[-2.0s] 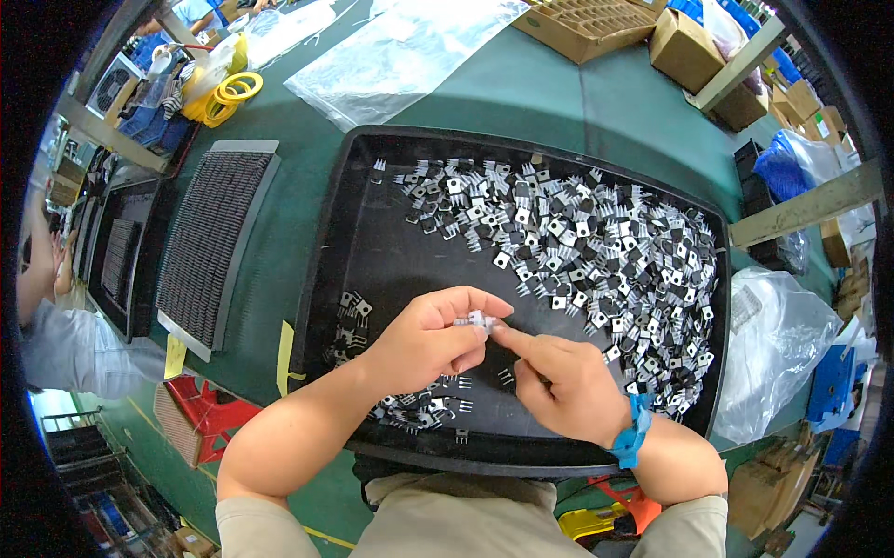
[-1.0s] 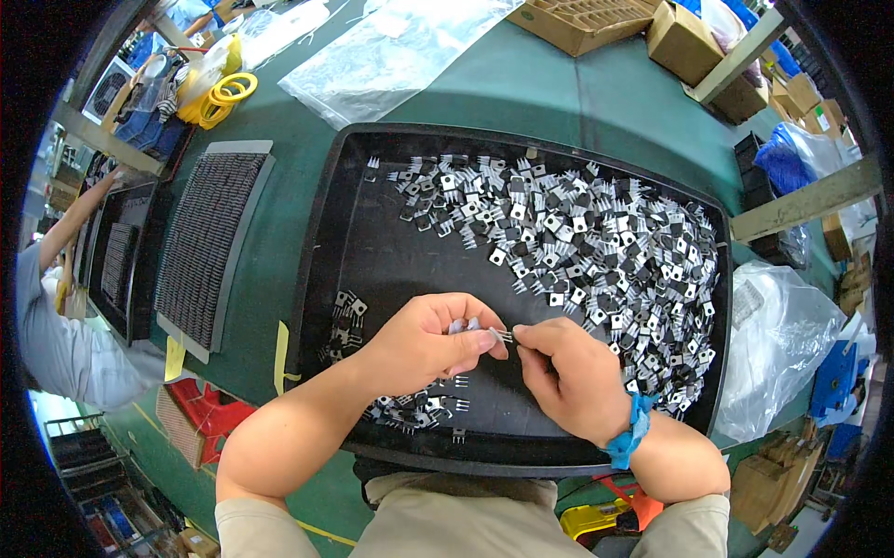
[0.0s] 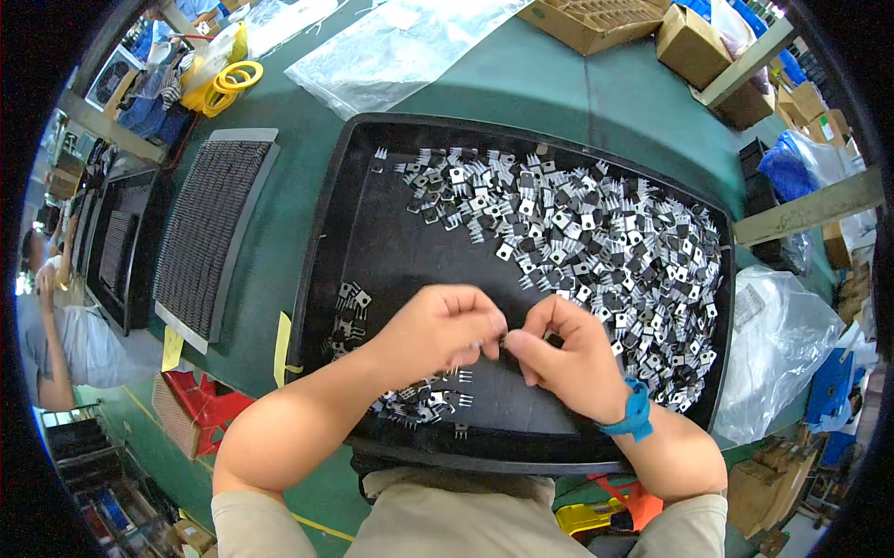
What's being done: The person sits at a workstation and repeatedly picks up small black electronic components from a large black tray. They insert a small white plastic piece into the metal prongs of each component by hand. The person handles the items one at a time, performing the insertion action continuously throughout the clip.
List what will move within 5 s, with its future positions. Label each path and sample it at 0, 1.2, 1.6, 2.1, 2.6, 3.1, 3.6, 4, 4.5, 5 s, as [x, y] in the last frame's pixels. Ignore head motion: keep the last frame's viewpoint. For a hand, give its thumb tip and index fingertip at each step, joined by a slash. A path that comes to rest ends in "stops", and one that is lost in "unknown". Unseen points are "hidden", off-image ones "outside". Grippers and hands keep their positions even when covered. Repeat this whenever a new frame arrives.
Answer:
bunch of small white plastic pieces: hidden [481, 319] [479, 316] [480, 325] [466, 341] [471, 330] [468, 324] [466, 289] [461, 301] [472, 319]
black three-pronged component: hidden [523, 349] [528, 350] [527, 340] [529, 332] [518, 342] [518, 334] hidden hidden hidden
left hand: [493, 318]/[497, 329] [495, 319]/[515, 308] [496, 319]/[505, 321] [501, 328]/[511, 330] [490, 316]/[503, 324] [505, 345]/[504, 346] [495, 330]/[498, 334] [480, 302]/[499, 277] [492, 303]/[500, 302] [500, 327]/[513, 323]
right hand: [519, 338]/[522, 338] [531, 368]/[507, 317] [537, 364]/[526, 328] [538, 354]/[531, 331] [537, 347]/[538, 325] [525, 355]/[522, 335] [515, 347]/[520, 331] [489, 357]/[476, 340] [507, 362]/[500, 341] [538, 337]/[536, 312]

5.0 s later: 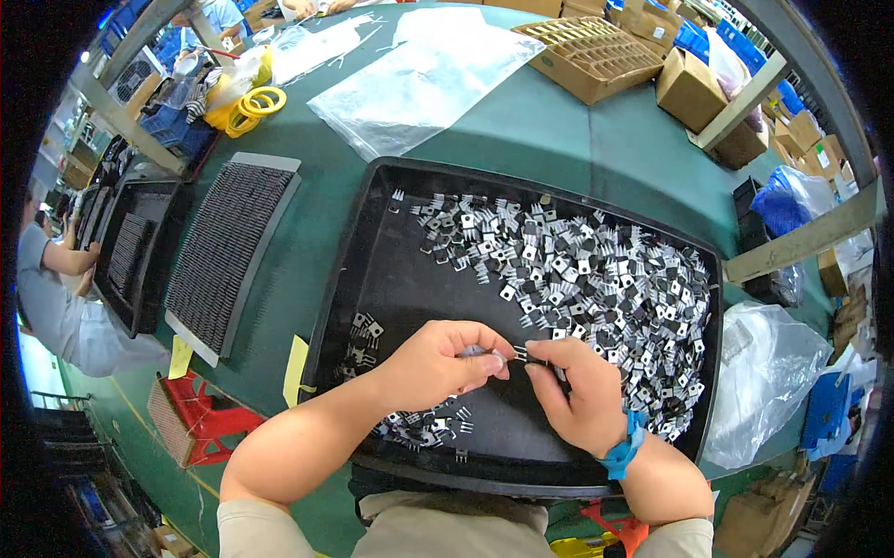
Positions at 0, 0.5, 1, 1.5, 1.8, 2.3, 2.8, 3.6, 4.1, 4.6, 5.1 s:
bunch of small white plastic pieces: [475, 352] [473, 355] [470, 356] [467, 356] [449, 358] [449, 310] [466, 348] [459, 347] [463, 352] [447, 344] [372, 312]
black three-pronged component: [529, 354] [515, 362] [524, 358] [515, 365] hidden hidden hidden hidden hidden hidden hidden
left hand: [500, 360]/[512, 356] [501, 367]/[512, 364] [499, 362]/[501, 361] [497, 374]/[496, 375] [479, 346]/[490, 339] [476, 319]/[489, 303] [498, 366]/[501, 359] [496, 364]/[497, 362] [500, 369]/[495, 372] [470, 326]/[475, 330] [394, 271]/[407, 249]
right hand: [534, 369]/[532, 347] [527, 377]/[521, 356] [529, 371]/[528, 350] [516, 374]/[515, 357] [512, 365]/[511, 362] [477, 436]/[474, 422] [532, 367]/[534, 349] [527, 367]/[525, 354] [524, 369]/[520, 358] [522, 366]/[511, 351] [513, 257]/[520, 229]

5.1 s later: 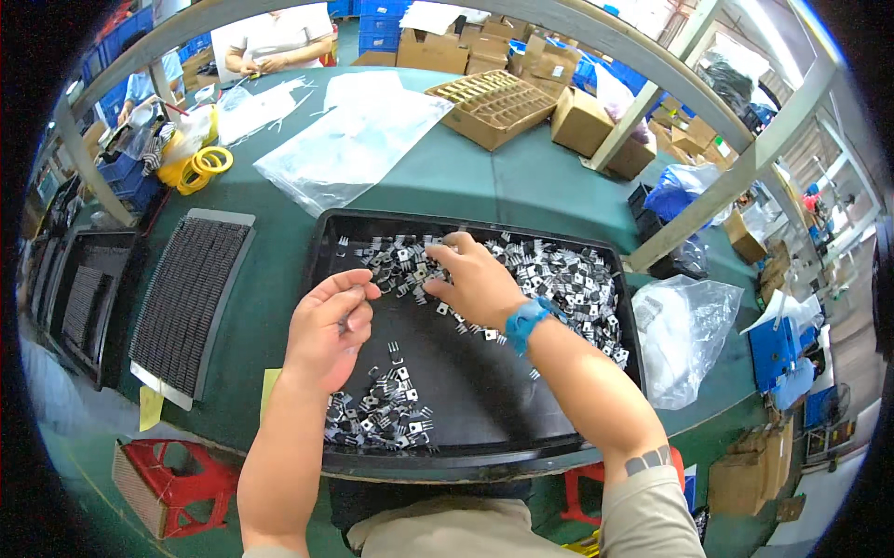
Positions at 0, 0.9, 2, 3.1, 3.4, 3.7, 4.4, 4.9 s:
bunch of small white plastic pieces: [345, 324] [325, 358] [366, 399] [366, 405] [358, 394] [350, 382] [369, 398] [368, 402]
left hand: [360, 288]/[367, 271] [328, 352]/[336, 336] [389, 395]/[394, 398] [396, 404]/[397, 406] [382, 400]/[388, 395] [364, 385]/[367, 369] [388, 399]/[383, 370] [397, 407]/[384, 369]
right hand: [445, 275]/[447, 253] [421, 382]/[415, 367] [420, 394]/[411, 382] [417, 404]/[409, 394] [422, 389]/[408, 382] [411, 405]/[410, 395] [425, 406]/[398, 386] [427, 397]/[416, 385]

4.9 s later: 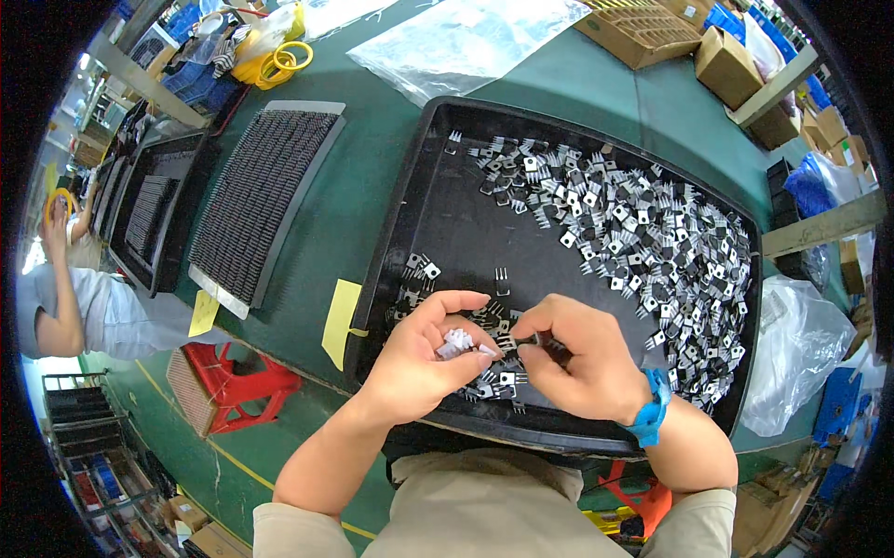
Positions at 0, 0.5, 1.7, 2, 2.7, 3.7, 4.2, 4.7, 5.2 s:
bunch of small white plastic pieces: [455, 343] [460, 351] [458, 324] [470, 331] [465, 335] [453, 339] [454, 329] [454, 318] [455, 322]
black three-pronged component: [524, 342] [505, 361] hidden hidden hidden hidden hidden hidden hidden
black three-pronged component: hidden hidden hidden [530, 316] [516, 360] [508, 341] [511, 337] hidden hidden
left hand: [491, 358]/[485, 303] [494, 366]/[489, 307] [460, 321]/[479, 311] [471, 331]/[486, 321] [474, 333]/[490, 320] [484, 346]/[489, 347] [480, 348]/[488, 342] [455, 314]/[465, 298] [459, 323]/[469, 304]
right hand: [532, 354]/[523, 337] [520, 364]/[508, 353] [522, 353]/[527, 337] [531, 326]/[536, 310] [521, 367]/[496, 333] [520, 351]/[512, 335] [522, 339]/[512, 329] [501, 359]/[501, 346] [510, 343]/[506, 322]

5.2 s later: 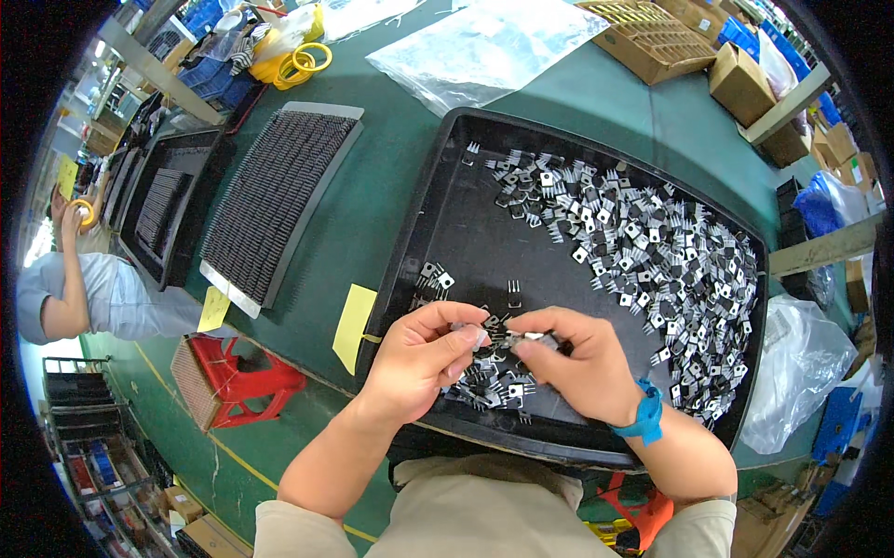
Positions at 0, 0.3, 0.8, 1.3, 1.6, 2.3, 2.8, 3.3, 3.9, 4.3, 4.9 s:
bunch of small white plastic pieces: [468, 332] [464, 334] [468, 338] [471, 340] [471, 342] [462, 347] [464, 353] [466, 352] [454, 328] [457, 333] [461, 345]
black three-pronged component: [522, 339] [512, 353] [513, 350] [512, 349] [513, 349] [516, 352] [513, 356] [512, 358] hidden hidden hidden
left hand: [472, 333]/[482, 315] [480, 339]/[487, 318] [488, 347]/[495, 325] [489, 349]/[498, 326] [491, 352]/[500, 330] [489, 351]/[493, 350] [499, 361]/[496, 362] [501, 360]/[496, 363] [472, 330]/[477, 314] [471, 330]/[478, 312] [491, 357]/[496, 324]
right hand: [521, 355]/[517, 334] [510, 368]/[515, 346] [515, 361]/[512, 343] [515, 359]/[513, 342] [514, 360]/[512, 342] [519, 365]/[521, 344] [513, 365]/[516, 348] [518, 341]/[517, 343] [509, 363]/[496, 344] [523, 344]/[522, 332] [520, 358]/[513, 339]

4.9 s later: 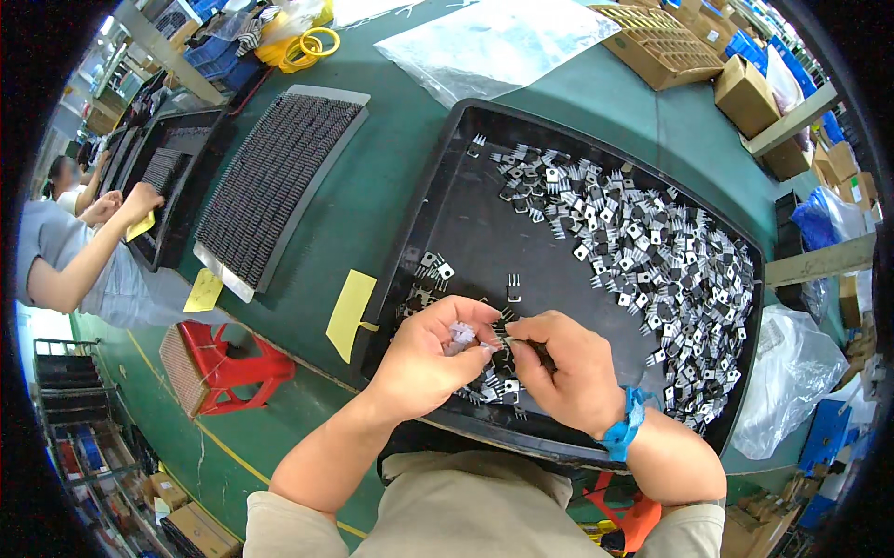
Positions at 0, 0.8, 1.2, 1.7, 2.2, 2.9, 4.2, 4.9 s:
bunch of small white plastic pieces: [460, 336] [461, 343] [455, 325] [460, 321] [462, 336] [464, 343] [458, 320] [479, 331]
left hand: [490, 350]/[496, 317] [496, 353]/[493, 353] [468, 331]/[485, 313] [474, 319]/[482, 313] [493, 345]/[495, 336] [495, 350]/[497, 342] [467, 314]/[482, 306] [480, 331]/[487, 325]
right hand: [519, 352]/[515, 332] [515, 346]/[515, 335] [534, 306]/[533, 304] [515, 338]/[524, 325] [538, 341]/[526, 321] [530, 360]/[506, 344] [506, 337]/[510, 322] [535, 333]/[534, 310]

